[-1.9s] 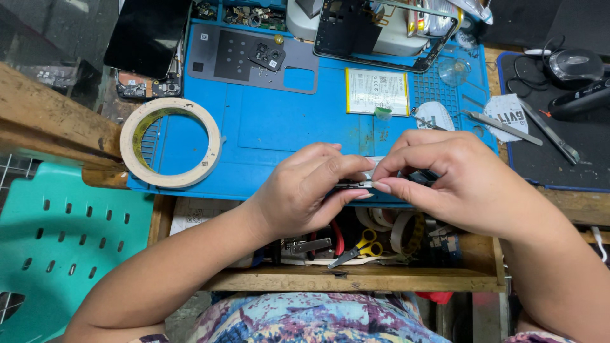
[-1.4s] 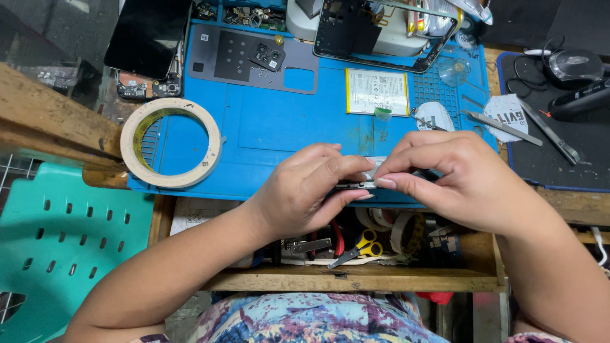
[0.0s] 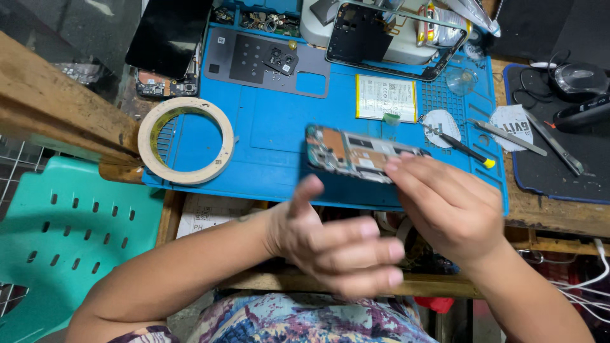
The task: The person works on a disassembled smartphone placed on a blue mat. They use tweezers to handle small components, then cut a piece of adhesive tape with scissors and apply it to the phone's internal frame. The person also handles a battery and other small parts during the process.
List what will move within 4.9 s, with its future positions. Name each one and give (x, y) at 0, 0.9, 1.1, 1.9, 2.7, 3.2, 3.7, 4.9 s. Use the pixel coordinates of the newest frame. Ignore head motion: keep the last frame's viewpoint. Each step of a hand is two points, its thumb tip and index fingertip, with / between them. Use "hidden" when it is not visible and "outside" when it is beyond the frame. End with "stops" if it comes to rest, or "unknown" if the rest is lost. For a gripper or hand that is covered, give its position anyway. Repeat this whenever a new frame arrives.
opened smartphone chassis with orange flex cable: (367, 155) (296, 121) (295, 122) (293, 128) (277, 125) (266, 127) (272, 130) (271, 131)
large roll of beige masking tape: (186, 140) (186, 140) (186, 140) (180, 141) (183, 6) (171, 10) stops
left hand: (368, 261)/(388, 263) (365, 266)/(375, 262) (343, 210)/(350, 194) (226, 169)/(172, 71) (228, 29)/outside (261, 165)/(255, 65) (244, 163)/(241, 90) (243, 162)/(242, 94)
right hand: (403, 183)/(391, 167) (314, 162)/(300, 132) (315, 166)/(300, 136) (326, 170)/(346, 104) (314, 166)/(324, 89) (299, 167)/(319, 70) (321, 167)/(362, 60) (421, 95)/(423, 77)

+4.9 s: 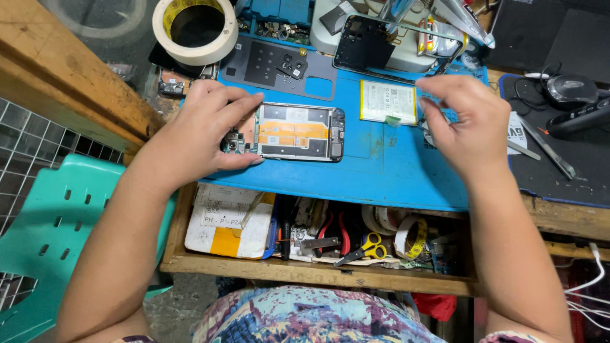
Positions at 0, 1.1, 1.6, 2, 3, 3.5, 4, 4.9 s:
white phone battery with yellow edges and green tab: (389, 102) (403, 105) (429, 127) (416, 169) (435, 163) (437, 166) (436, 169) (417, 156)
left hand: (255, 162)/(257, 99) (393, 130)/(393, 91) (407, 135)/(420, 106) (421, 179)/(424, 163) (407, 170)/(422, 158) (416, 159)/(413, 155) (417, 159)/(416, 148) (414, 139)/(401, 137)
right hand: (420, 103)/(422, 86) (448, 147)/(450, 137) (428, 151)/(451, 127) (441, 169)/(458, 159) (454, 169)/(448, 157) (459, 173)/(450, 153) (454, 173)/(446, 154) (452, 150)/(447, 140)

